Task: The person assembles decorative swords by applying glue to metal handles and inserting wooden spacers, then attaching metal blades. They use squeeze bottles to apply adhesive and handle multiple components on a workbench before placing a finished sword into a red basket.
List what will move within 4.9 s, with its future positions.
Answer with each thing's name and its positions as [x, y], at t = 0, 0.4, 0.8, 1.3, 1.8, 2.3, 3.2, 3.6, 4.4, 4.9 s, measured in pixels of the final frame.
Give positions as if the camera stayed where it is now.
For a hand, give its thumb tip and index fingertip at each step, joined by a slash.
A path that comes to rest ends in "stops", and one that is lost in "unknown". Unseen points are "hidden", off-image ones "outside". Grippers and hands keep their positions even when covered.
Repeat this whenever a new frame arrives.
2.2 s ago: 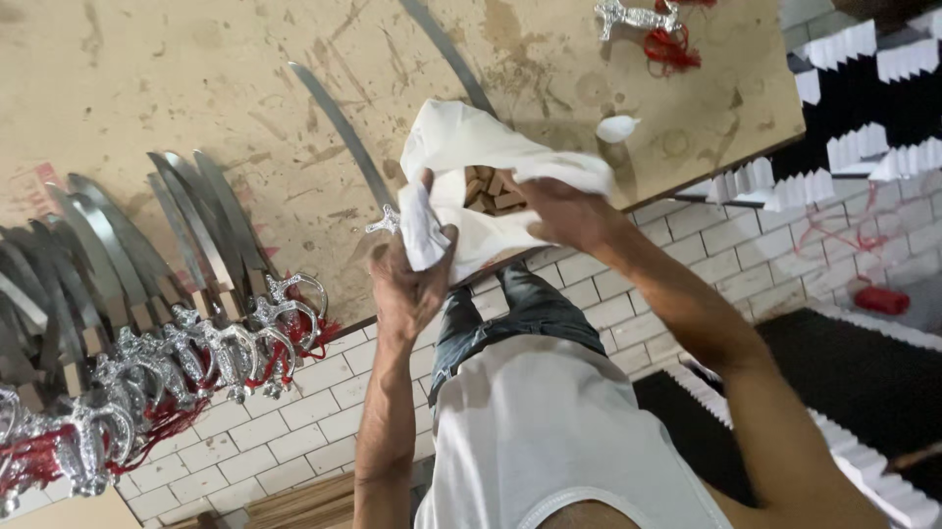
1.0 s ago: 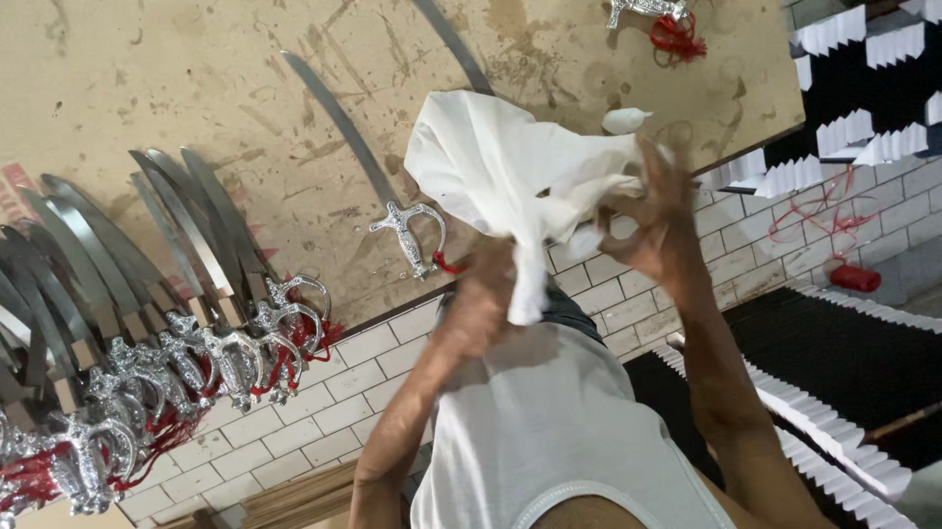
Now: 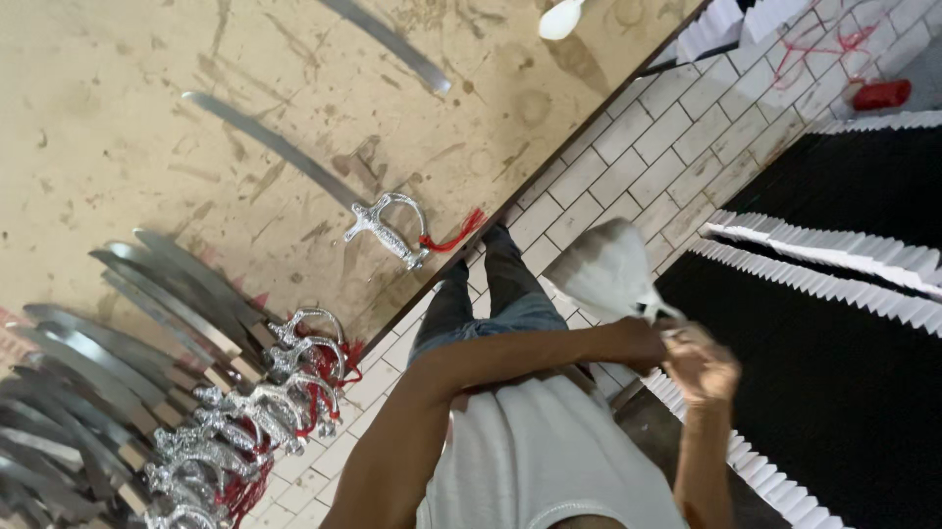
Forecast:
white plastic bag: [606, 273] [594, 317] [592, 375] hidden hidden hidden hidden [505, 362] stops
small wooden spacer block: hidden hidden hidden hidden [420, 41] [418, 41] [417, 41] [384, 31] stops
left hand: [649, 369]/[656, 366] [598, 316]/[615, 294] [423, 226]/[428, 216] [422, 242]/[419, 227] [416, 210]/[410, 199] [414, 203]/[405, 193] [406, 213]/[394, 202] [408, 251]/[400, 248] [393, 526]/[388, 518] outside
right hand: [710, 349]/[687, 329] [619, 350]/[620, 351] [611, 347]/[607, 343] [539, 129]/[535, 96] [428, 59]/[403, 38] [432, 61]/[403, 39] [433, 61]/[398, 30] [428, 152]/[399, 128] [338, 475]/[329, 478] outside

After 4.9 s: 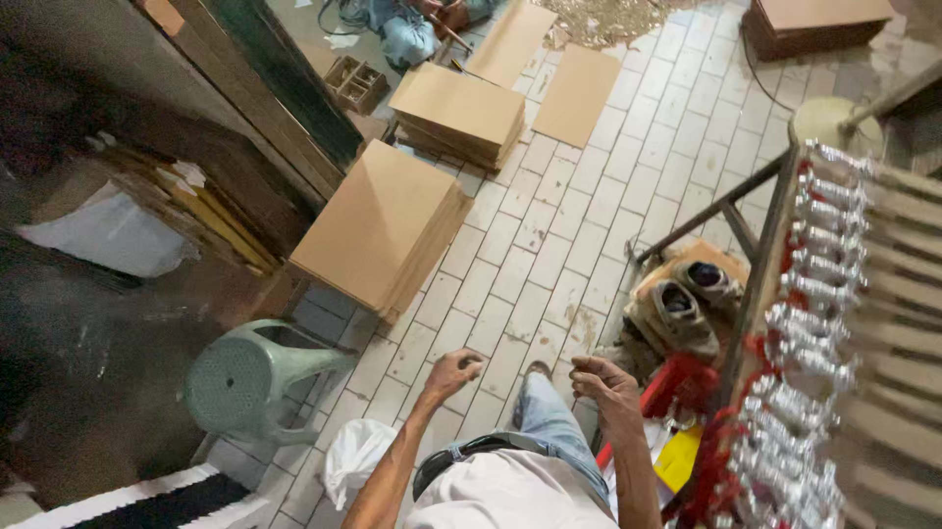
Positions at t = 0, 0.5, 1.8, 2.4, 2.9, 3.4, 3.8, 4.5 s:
glue squeeze bottle with purple nozzle: hidden hidden outside [402, 340] outside outside outside outside
left hand: [484, 365]/[486, 358] [450, 333]/[453, 340] unknown
right hand: [580, 375]/[576, 362] [556, 165]/[550, 161] outside [386, 326]/[391, 367] outside outside outside outside

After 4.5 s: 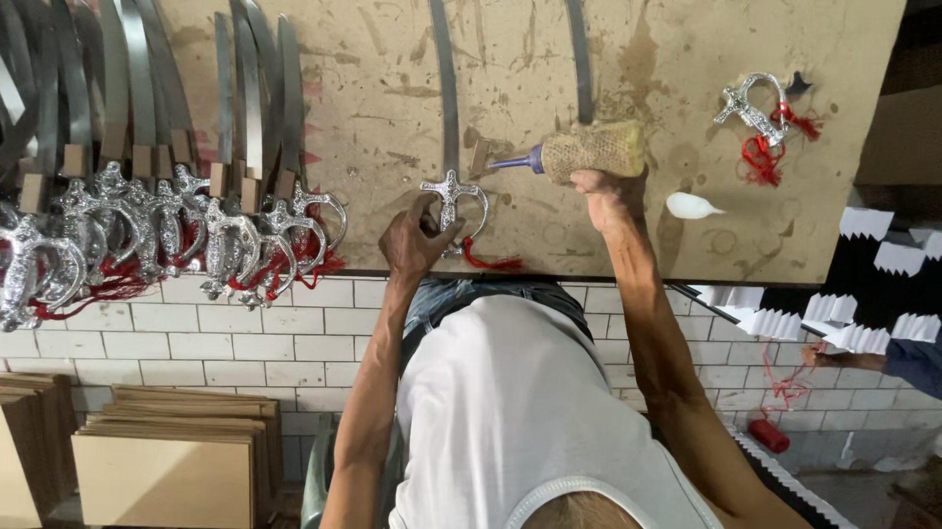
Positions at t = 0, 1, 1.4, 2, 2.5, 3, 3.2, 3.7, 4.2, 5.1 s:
glue squeeze bottle with purple nozzle: [586, 151] [562, 140] [570, 124] [565, 137] [563, 142] [651, 141] [771, 149] [717, 160] [683, 156] [682, 151]
left hand: [466, 219]/[440, 193] [444, 227]/[434, 209] stops
right hand: [578, 171]/[596, 124] [549, 159]/[564, 119] [554, 137]/[572, 99] [550, 155]/[569, 109] [552, 155]/[569, 110] [648, 169]/[639, 108] [770, 187]/[760, 108] [711, 169]/[712, 159] [671, 162]/[683, 152] [669, 154]/[684, 141]

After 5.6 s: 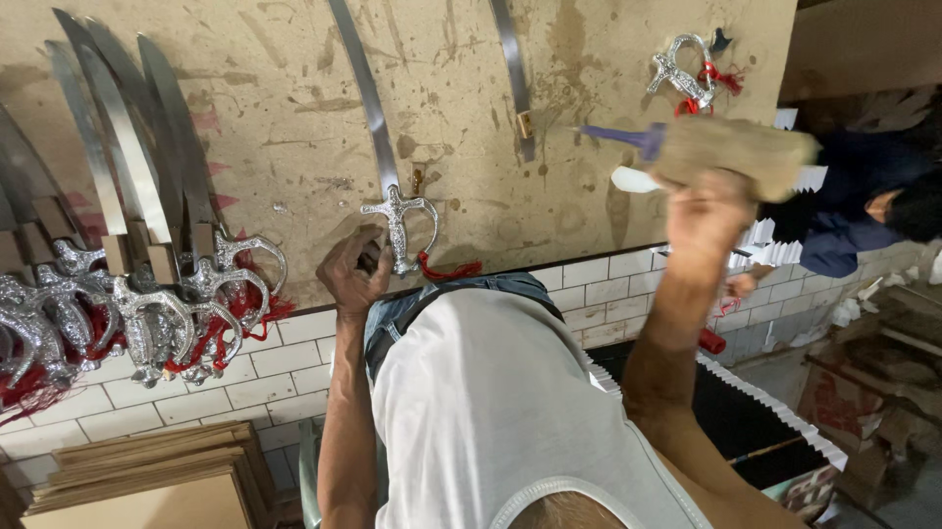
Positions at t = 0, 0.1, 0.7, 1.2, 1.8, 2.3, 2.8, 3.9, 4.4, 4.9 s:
sword with silver hilt and red tassel: [384, 156] [384, 156] [384, 156] [384, 156] [384, 156] [384, 156] [384, 156] [373, 155] [360, 156] [362, 168]
glue squeeze bottle with purple nozzle: [724, 156] [814, 172] [680, 35] [654, 29] [647, 30] stops
small wooden spacer block: [418, 179] [418, 179] [418, 179] [418, 179] [418, 179] [418, 179] [420, 173] [476, 403] [471, 222] [450, 209]
small wooden spacer block: [524, 125] [524, 125] [524, 125] [524, 125] [531, 119] [488, 151] hidden [479, 155] stops
left hand: [389, 241]/[377, 226] [389, 241]/[377, 225] [391, 237]/[378, 217] [392, 233]/[379, 212] [391, 235]/[379, 215] [395, 225]/[380, 214] [392, 225]/[372, 228] [368, 238]/[348, 221] [376, 235]/[355, 219] [374, 247]/[369, 230]
right hand: [714, 178]/[721, 158] [792, 205]/[796, 173] [721, 22]/outside [682, 33]/outside [519, 132]/[513, 81] [477, 163]/[482, 125] [414, 194]/[406, 140] [489, 428]/[476, 360] [477, 245]/[466, 195] [480, 229]/[460, 180]

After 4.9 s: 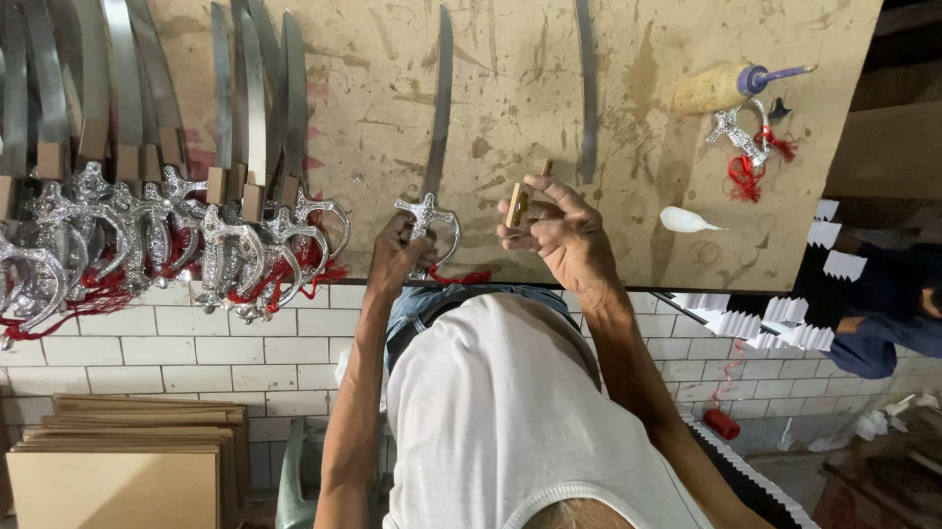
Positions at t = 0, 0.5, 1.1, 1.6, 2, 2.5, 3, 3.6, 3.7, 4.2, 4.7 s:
sword with silver hilt and red tassel: [434, 166] [433, 166] [430, 168] [456, 173] [479, 177] [485, 191] [487, 191] [490, 186] [487, 184] stops
small wooden spacer block: [517, 206] [524, 202] [532, 194] [511, 202] [482, 207] [478, 207] [479, 207] [485, 194] [480, 191] stops
left hand: [429, 238]/[428, 222] [427, 236]/[426, 216] [422, 230]/[424, 212] [433, 243]/[440, 218] [448, 256]/[459, 233] [451, 262]/[465, 235] [454, 262]/[465, 235] [451, 262]/[462, 224] [449, 257]/[462, 226] [449, 251]/[463, 229] [456, 253]/[464, 214]
right hand: [540, 228]/[531, 180] [541, 217]/[537, 178] [545, 208]/[529, 179] [521, 217]/[515, 187] [499, 207]/[480, 195] [491, 205]/[478, 199] [497, 199]/[480, 200] [538, 185]/[521, 174] [569, 181]/[562, 160] [518, 182]/[506, 161] [498, 177]/[493, 176]

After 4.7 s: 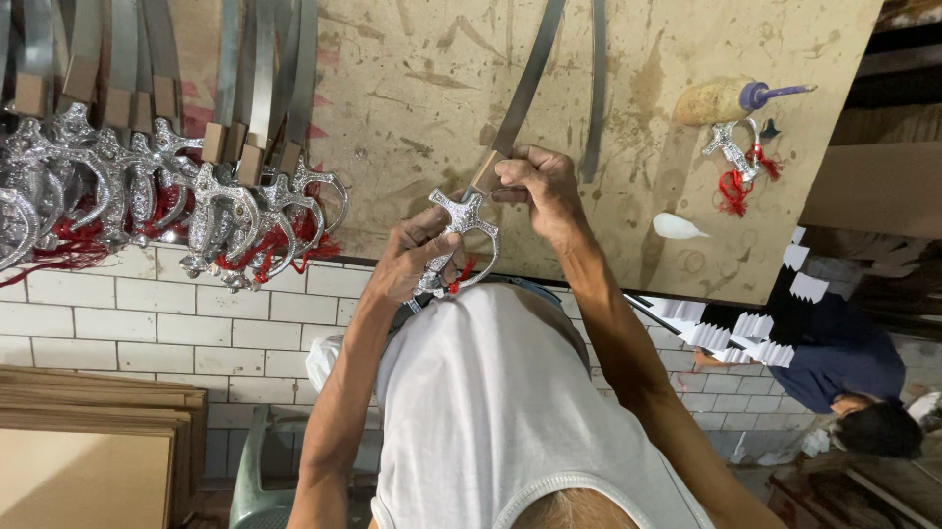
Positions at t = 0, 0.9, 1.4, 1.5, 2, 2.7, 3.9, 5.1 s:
sword with silver hilt and red tassel: [493, 163] [490, 160] [463, 139] [458, 139] [446, 146] stops
small wooden spacer block: [489, 170] [486, 167] [463, 142] [457, 141] [446, 148] stops
small wooden spacer block: [550, 164] [550, 164] [550, 164] [550, 164] [550, 164] [550, 164] [550, 164] [518, 203]
left hand: [459, 235]/[468, 199] [453, 234]/[463, 205] [448, 203]/[452, 167] [448, 200]/[452, 170] [448, 206]/[431, 190] [457, 199]/[438, 144] [461, 204]/[441, 136] [512, 210]/[513, 209]
right hand: [505, 165]/[498, 164] [531, 158]/[516, 154] [478, 210]/[472, 187] [472, 205]/[467, 182] [458, 199]/[456, 175] [448, 165]/[450, 113] [436, 159]/[442, 106] [524, 233]/[525, 189]

